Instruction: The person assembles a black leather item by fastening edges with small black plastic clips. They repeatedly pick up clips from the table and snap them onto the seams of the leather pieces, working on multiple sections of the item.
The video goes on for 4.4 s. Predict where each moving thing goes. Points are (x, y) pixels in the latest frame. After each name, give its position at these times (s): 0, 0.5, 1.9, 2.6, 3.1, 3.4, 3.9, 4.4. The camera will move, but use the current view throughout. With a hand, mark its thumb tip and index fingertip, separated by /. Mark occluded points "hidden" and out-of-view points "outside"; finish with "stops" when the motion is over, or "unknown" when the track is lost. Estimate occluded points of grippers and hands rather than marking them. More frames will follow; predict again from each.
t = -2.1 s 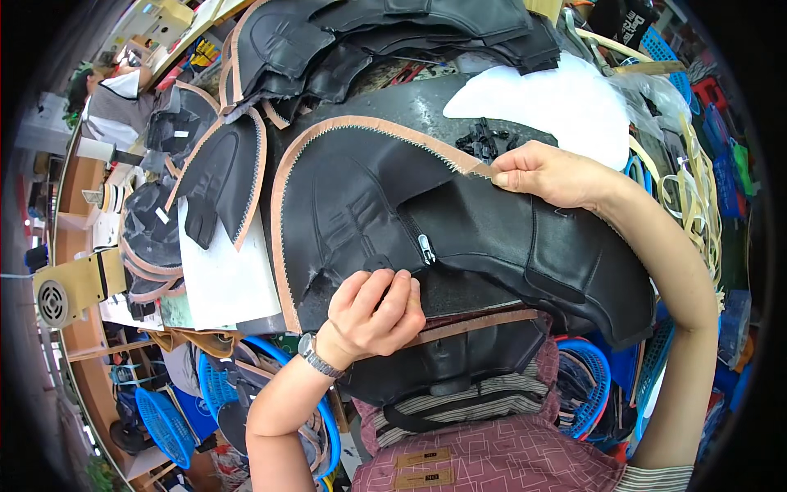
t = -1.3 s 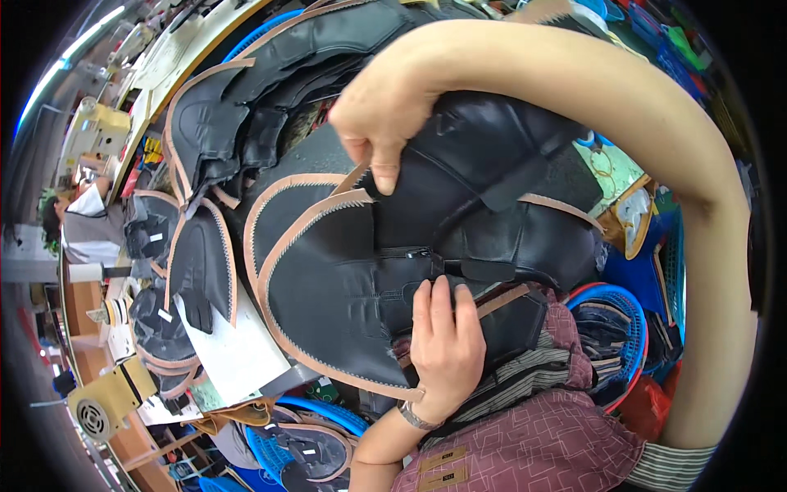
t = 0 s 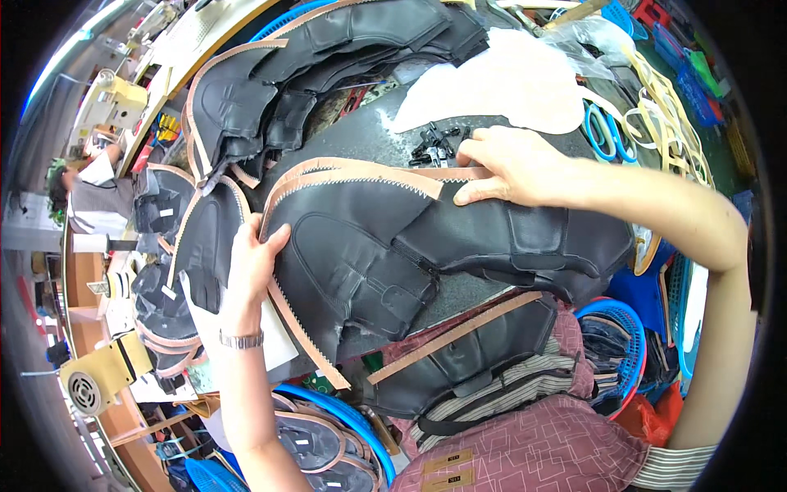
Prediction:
black leather boot upper with zipper and tan trim: (418, 240) (415, 237) (401, 279) (409, 264) (401, 261) (396, 258) (396, 267) (398, 268)
second black leather boot upper with tan trim: (326, 165) (306, 166) (367, 189) stops
left hand: (288, 226)/(279, 216) (280, 214)/(275, 220) (395, 227)/(375, 224) (388, 240)/(377, 228) (380, 249)/(375, 232) (386, 237)/(377, 235) (390, 227)/(386, 235) (388, 227)/(384, 235)
right hand: (461, 199)/(474, 165) (465, 199)/(497, 195) (451, 249)/(407, 221) (458, 278)/(447, 271) (443, 265)/(426, 260) (422, 249)/(405, 245) (414, 238)/(395, 238) (414, 236)/(395, 235)

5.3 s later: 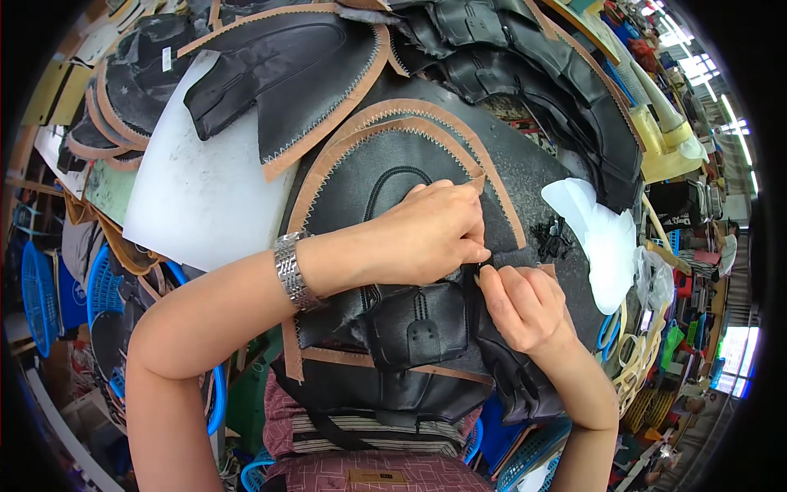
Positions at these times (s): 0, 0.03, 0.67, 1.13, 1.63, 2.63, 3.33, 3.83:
black leather boot upper with zipper and tan trim: (453, 290) (453, 290) (450, 292) (450, 291) (450, 293) (449, 295) (565, 21) (582, 50)
second black leather boot upper with tan trim: (494, 207) (494, 207) (494, 207) (494, 207) (494, 207) (448, 128) (521, 39) (521, 96)
left hand: (478, 255)/(463, 249) (477, 256)/(462, 250) (475, 254)/(461, 246) (474, 255)/(462, 249) (472, 266)/(459, 256) (327, 187)/(310, 143) outside outside
right hand: (491, 283)/(488, 269) (491, 283)/(489, 270) (488, 292)/(483, 276) (484, 300)/(481, 284) (484, 298)/(483, 284) (514, 329)/(536, 292) (609, 44)/(598, 36) outside

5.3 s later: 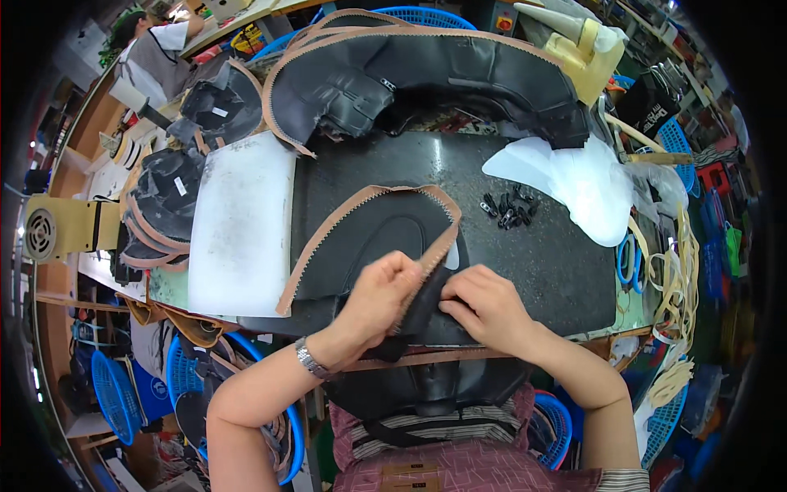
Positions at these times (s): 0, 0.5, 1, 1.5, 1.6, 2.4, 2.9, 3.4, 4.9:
black leather toe piece with tan trim: (375, 252) (363, 249) (354, 261) (357, 259) (355, 259) (355, 258) (367, 263) (372, 269) (373, 271)
small black zipper slider clip: hidden hidden hidden hidden hidden hidden hidden (462, 263) (444, 293)
left hand: (416, 265)/(417, 277) (411, 295)/(448, 263) (392, 300)/(414, 267) (389, 305)/(416, 275) (389, 304)/(418, 276) (386, 326)/(407, 290) (422, 312)/(419, 300) (426, 304)/(426, 295) (435, 294)/(432, 289)
right hand: (444, 309)/(447, 295) (423, 305)/(430, 285) (420, 301)/(425, 297) (409, 313)/(415, 302) (411, 313)/(416, 304) (412, 328)/(411, 321) (476, 234)/(487, 215) (465, 270)/(457, 257) (455, 306)/(446, 287)

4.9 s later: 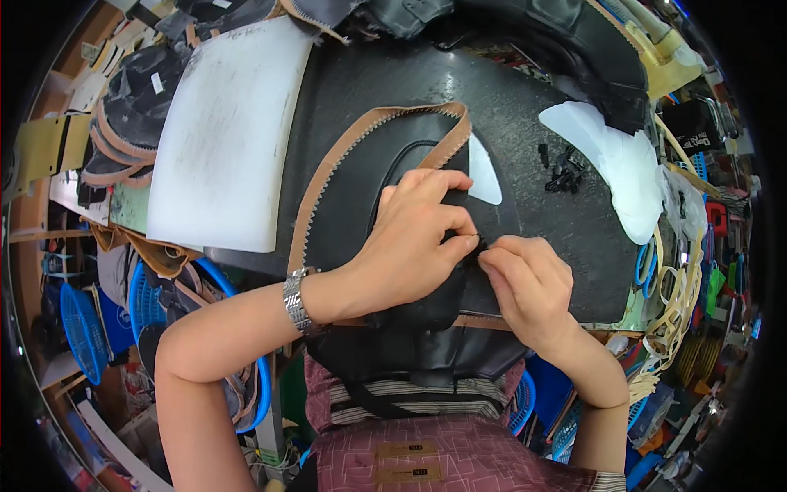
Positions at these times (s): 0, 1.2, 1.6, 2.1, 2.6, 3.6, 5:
black leather heel piece with tan trim: (416, 351) (416, 351) (441, 369) (514, 284) (504, 340) (508, 338) (504, 330)
small black zipper slider clip: (481, 248) (486, 259) (484, 262) (474, 268) (462, 275) (456, 278) (449, 293)
left hand: (467, 247)/(463, 240) (484, 237)/(471, 234) (481, 254)/(474, 252) (467, 267)/(466, 260) (474, 246)/(462, 253) (468, 263)/(456, 257) (471, 218)/(468, 206)
right hand: (487, 266)/(488, 243) (419, 363)/(413, 353) (393, 397)/(379, 377) (496, 245)/(509, 198) (479, 328)/(499, 314) (472, 297)/(470, 286) (460, 285)/(469, 283)

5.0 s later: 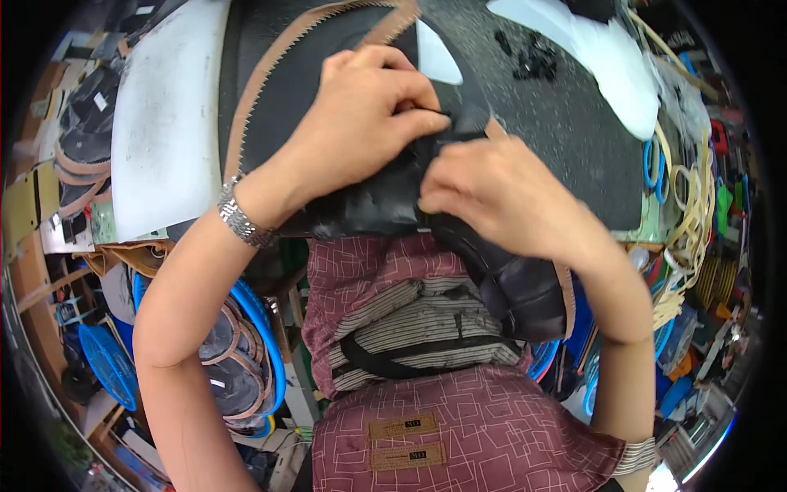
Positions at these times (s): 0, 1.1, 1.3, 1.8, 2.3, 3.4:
black leather toe piece with tan trim: (332, 117) (338, 105) (334, 107) (339, 115) (334, 114) (364, 83)
black leather heel piece with tan trim: (504, 252) (499, 260) (494, 246) (481, 238) (483, 245) (531, 245)
small black zipper slider clip: (424, 215) (431, 148) (432, 134) (437, 142) (429, 168) hidden
left hand: (431, 124)/(425, 112) (432, 119)/(416, 111) (435, 116)/(420, 116) (445, 123)/(430, 124) (441, 138)/(428, 129) (271, 43)/(276, 18)
right hand: (434, 203)/(446, 199) (441, 155)/(448, 137) (448, 146)/(444, 124) (452, 164)/(444, 148) (447, 191)/(445, 181) (547, 229)/(565, 211)

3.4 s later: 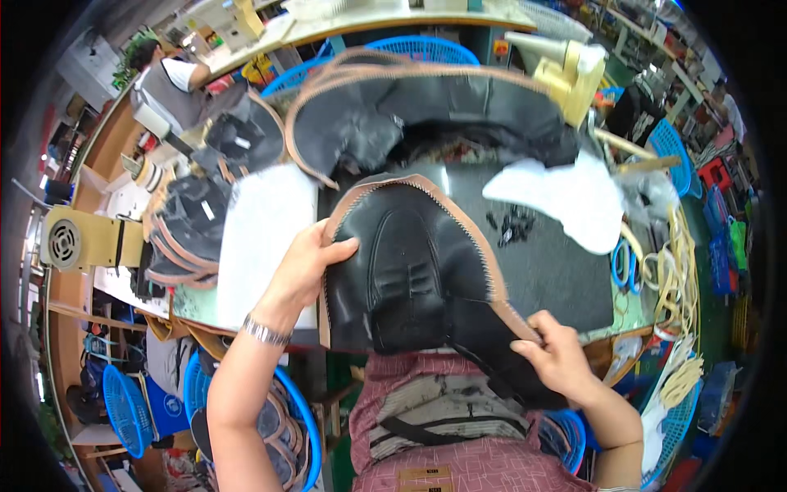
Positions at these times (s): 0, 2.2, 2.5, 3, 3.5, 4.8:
black leather toe piece with tan trim: (406, 264) (352, 100) (332, 0) hidden hidden hidden
black leather heel piece with tan trim: (504, 351) (503, 67) outside hidden hidden hidden
stack of black leather boot uppers: (437, 129) (395, 94) (371, 11) (392, 66) (379, 65) (311, 56)
left hand: (355, 234)/(353, 209) (465, 82)/(481, 45) outside (414, 92)/(420, 87) (621, 94)/(625, 116) (187, 255)/(195, 247)
right hand: (518, 340)/(532, 326) (439, 66)/(439, 97) (444, 8)/(442, 36) (426, 77)/(430, 80) (440, 56)/(439, 52) (236, 190)/(247, 172)

